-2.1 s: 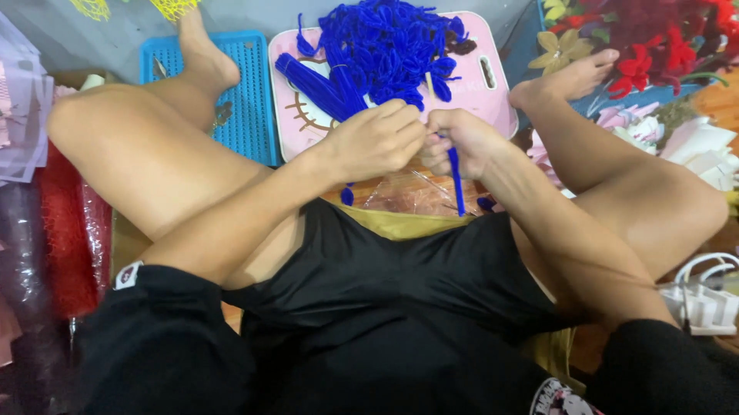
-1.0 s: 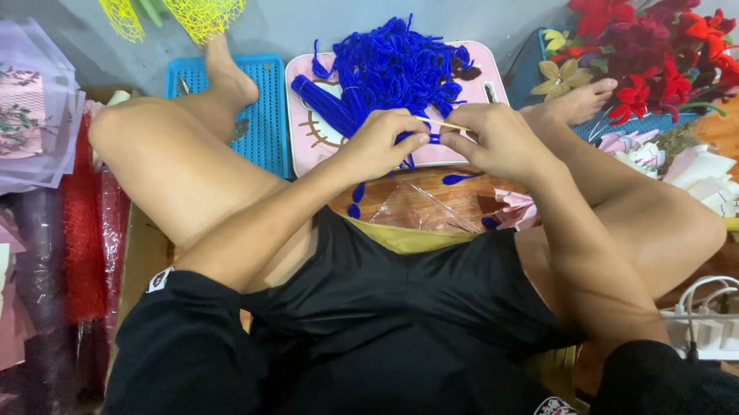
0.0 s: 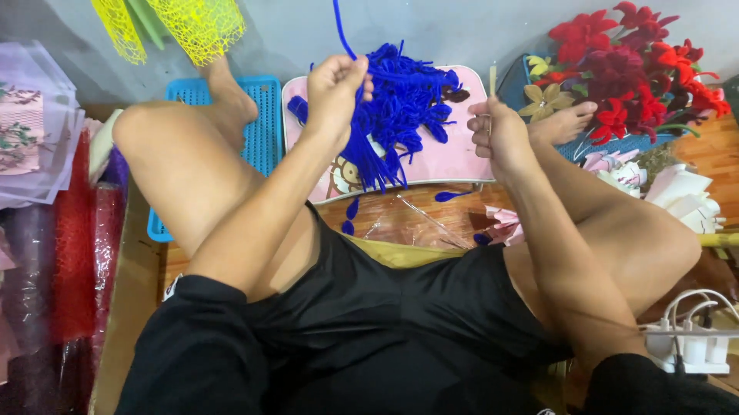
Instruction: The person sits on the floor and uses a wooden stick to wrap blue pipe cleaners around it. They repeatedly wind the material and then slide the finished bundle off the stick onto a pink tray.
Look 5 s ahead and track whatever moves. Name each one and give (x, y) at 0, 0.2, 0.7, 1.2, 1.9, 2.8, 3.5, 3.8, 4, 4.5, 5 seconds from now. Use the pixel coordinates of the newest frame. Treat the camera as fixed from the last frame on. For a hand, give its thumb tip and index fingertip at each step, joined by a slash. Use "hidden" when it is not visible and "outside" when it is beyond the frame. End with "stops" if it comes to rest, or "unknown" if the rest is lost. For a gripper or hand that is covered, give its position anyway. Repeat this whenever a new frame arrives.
thin wooden stick: (492, 92) (457, 100) (452, 92) (462, 85) hidden hidden hidden hidden hidden hidden (457, 99)
long blue pipe cleaner: (352, 58) (367, 80) (366, 81) (367, 83) (390, 87) (416, 81) (405, 76) (419, 71) (419, 73) (429, 62) (417, 66)
left hand: (364, 62)/(366, 70) (376, 80)/(376, 88) (373, 79)/(375, 87) (375, 85)/(375, 93) (399, 97)/(395, 105) (419, 95)/(409, 106) (417, 94)/(415, 103) (420, 99)/(419, 102) (422, 98)/(420, 100) (427, 95)/(424, 96) (435, 97)/(440, 85)
right hand: (491, 94)/(474, 111) (463, 103)/(451, 111) (455, 113)/(439, 116) (465, 101)/(467, 121) (455, 133)/(456, 146) (463, 95)/(458, 106) (470, 106)/(476, 124) (456, 101)/(450, 111) (461, 129)/(466, 147) (459, 128)/(457, 145) (472, 107)/(460, 125)

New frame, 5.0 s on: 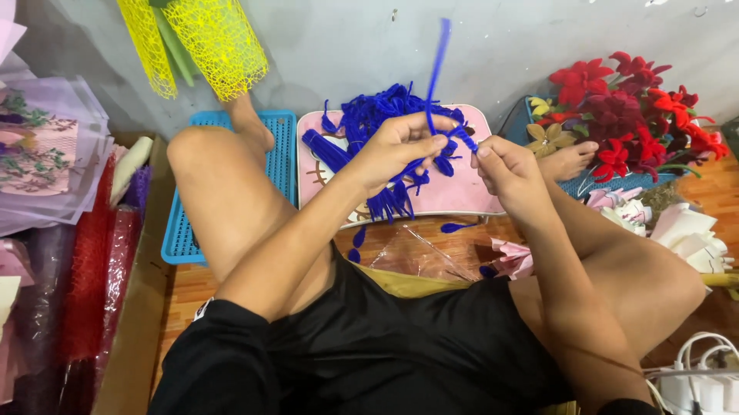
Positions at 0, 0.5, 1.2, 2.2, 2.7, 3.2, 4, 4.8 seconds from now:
thin wooden stick: (468, 143) (470, 144) (458, 146) hidden hidden hidden (438, 154) (434, 165)
long blue pipe cleaner: (431, 113) (438, 114) (432, 122) (485, 153) (472, 156) (510, 112) (439, 157) (439, 144)
left hand: (448, 142)/(452, 130) (442, 137)/(450, 127) (465, 149)/(463, 148) (439, 143)/(436, 146) (469, 190)/(463, 196) (482, 126)/(478, 120) (444, 163)/(441, 163) (441, 147)/(435, 150)
right hand: (482, 150)/(470, 166) (479, 152)/(474, 154) (470, 152)/(466, 167) (467, 152)/(466, 156) (476, 191)/(474, 205) (491, 142)/(482, 151) (450, 162)/(442, 170) (438, 176)/(436, 169)

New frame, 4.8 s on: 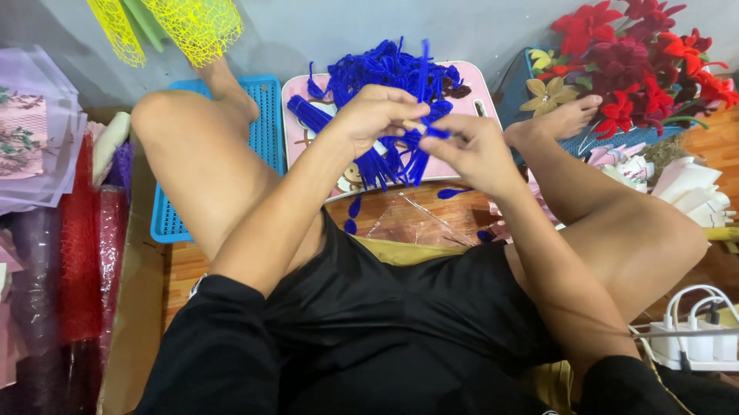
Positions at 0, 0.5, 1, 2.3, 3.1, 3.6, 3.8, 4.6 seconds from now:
thin wooden stick: (420, 127) (432, 136) (483, 83) (475, 107) (462, 114) (494, 99) (469, 154) (481, 143)
long blue pipe cleaner: (425, 104) (425, 116) (451, 84) (461, 108) (464, 117) (480, 92) (455, 149) (474, 141)
bunch of short blue pipe cleaners: (413, 159) (445, 177) (468, 132) (469, 136) (467, 154) (479, 132) (474, 180) (490, 184)
left hand: (428, 106)/(422, 111) (435, 116)/(431, 108) (417, 85)/(418, 82) (440, 126)/(437, 128) (452, 123)/(463, 100) (453, 111)/(452, 111) (452, 119)/(450, 120) (459, 130)/(454, 133)
right hand: (425, 139)/(422, 132) (442, 150)/(436, 151) (486, 92)/(477, 93) (470, 129)/(468, 122) (470, 131)/(464, 128) (486, 111)/(483, 105) (485, 136)/(480, 129) (488, 152)/(496, 170)

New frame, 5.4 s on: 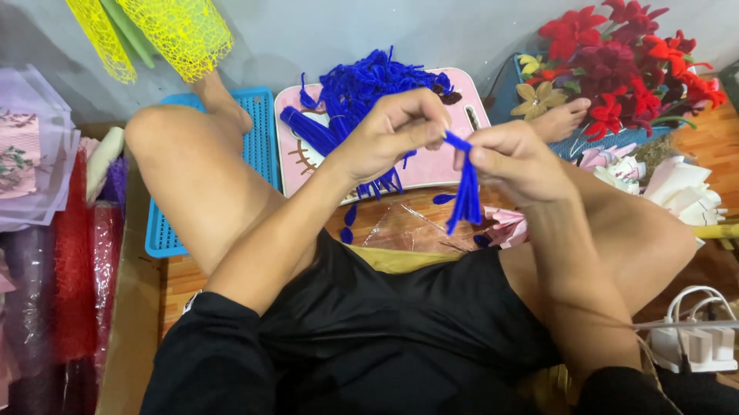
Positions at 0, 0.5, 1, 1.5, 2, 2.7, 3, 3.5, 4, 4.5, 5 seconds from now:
thin wooden stick: (453, 139) (441, 118) (432, 101) (439, 115) (441, 133) (444, 58) (445, 60) (480, 102) (452, 94) (495, 119) (436, 63)
long blue pipe cleaner: (457, 142) (435, 113) (439, 106) (450, 121) (451, 138) (416, 91) (413, 96) (423, 124) (411, 120) (417, 148) (400, 100)
bunch of short blue pipe cleaners: (466, 194) (423, 155) (429, 123) (439, 153) (434, 174) (433, 122) (435, 126) (437, 158) (430, 151) (431, 178) (423, 118)
left hand: (444, 128)/(448, 130) (438, 108)/(431, 105) (420, 86)/(421, 88) (438, 114)/(437, 118) (448, 135)/(444, 140) (415, 92)/(415, 96) (423, 101)/(420, 110) (430, 135)/(430, 135) (419, 131)/(411, 143) (429, 163)/(407, 167) (412, 107)/(407, 117)
right hand: (471, 155)/(458, 167) (439, 123)/(429, 131) (457, 117)/(452, 119) (464, 122)/(460, 128) (456, 136)/(455, 140) (471, 124)/(472, 132) (464, 125)/(464, 130) (476, 133)/(480, 135) (464, 134)/(465, 133) (472, 134)/(479, 157) (441, 137)/(435, 133)

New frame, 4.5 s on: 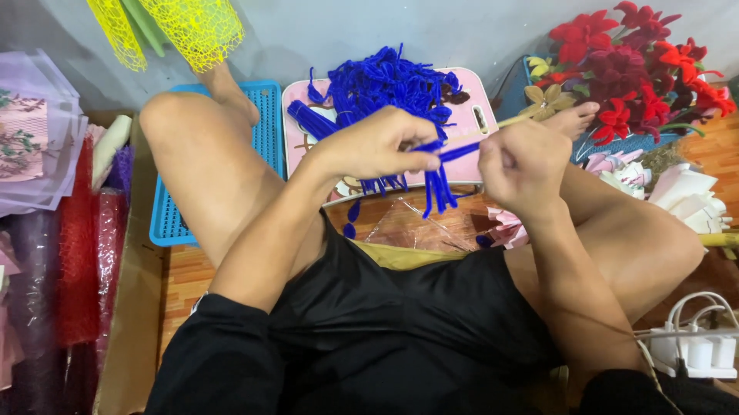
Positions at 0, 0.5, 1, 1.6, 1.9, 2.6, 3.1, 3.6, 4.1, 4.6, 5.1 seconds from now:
thin wooden stick: (508, 121) (450, 64) (457, 64) (493, 97) (489, 110) (428, 32) (412, 35) (473, 59) (449, 47) (443, 36) (494, 88)
long blue pipe cleaner: (428, 148) (413, 100) (418, 101) (436, 128) (427, 136) (409, 76) (411, 87) (431, 105) (418, 94) (417, 85) (438, 114)
bunch of short blue pipe cleaners: (441, 179) (435, 118) (441, 125) (455, 148) (449, 155) (440, 92) (437, 90) (455, 116) (444, 107) (444, 96) (458, 135)
left hand: (440, 163)/(418, 166) (424, 107)/(419, 117) (429, 105)/(420, 122) (442, 138)/(421, 147) (439, 143)/(421, 152) (423, 82)/(406, 106) (427, 91)/(426, 102) (442, 118)/(439, 119) (430, 106)/(420, 120) (426, 95)/(416, 109) (454, 119)/(444, 133)
right hand: (484, 135)/(489, 159) (453, 138)/(447, 134) (462, 144)/(466, 146) (493, 134)/(509, 147) (478, 136)/(480, 164) (463, 136)/(467, 149) (454, 152)/(455, 163) (490, 120)/(488, 120) (469, 135)/(471, 131) (475, 125)/(469, 132) (514, 104)/(498, 91)

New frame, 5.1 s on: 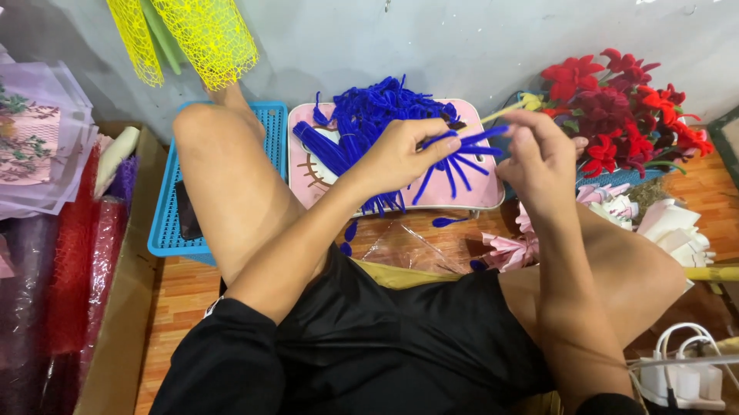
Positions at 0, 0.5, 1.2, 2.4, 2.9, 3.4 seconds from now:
thin wooden stick: (494, 116) (614, 120) (503, 144) hidden (535, 166) hidden
long blue pipe cleaner: (441, 137) (456, 147) (462, 147) (314, 36) (474, 140) (476, 146)
bunch of short blue pipe cleaners: (460, 158) (454, 176) (468, 174) (321, 51) (448, 155) (436, 143)
left hand: (456, 143)/(446, 156) (462, 151)/(434, 162) (469, 153)/(465, 157) (318, 28)/(328, 44) (443, 126)/(435, 134) (432, 112)/(429, 122)
right hand: (512, 132)/(497, 119) (646, 108)/(625, 114) (480, 146)/(486, 152) (633, 190)/(621, 175) (517, 154)/(511, 152) (526, 167)/(533, 206)

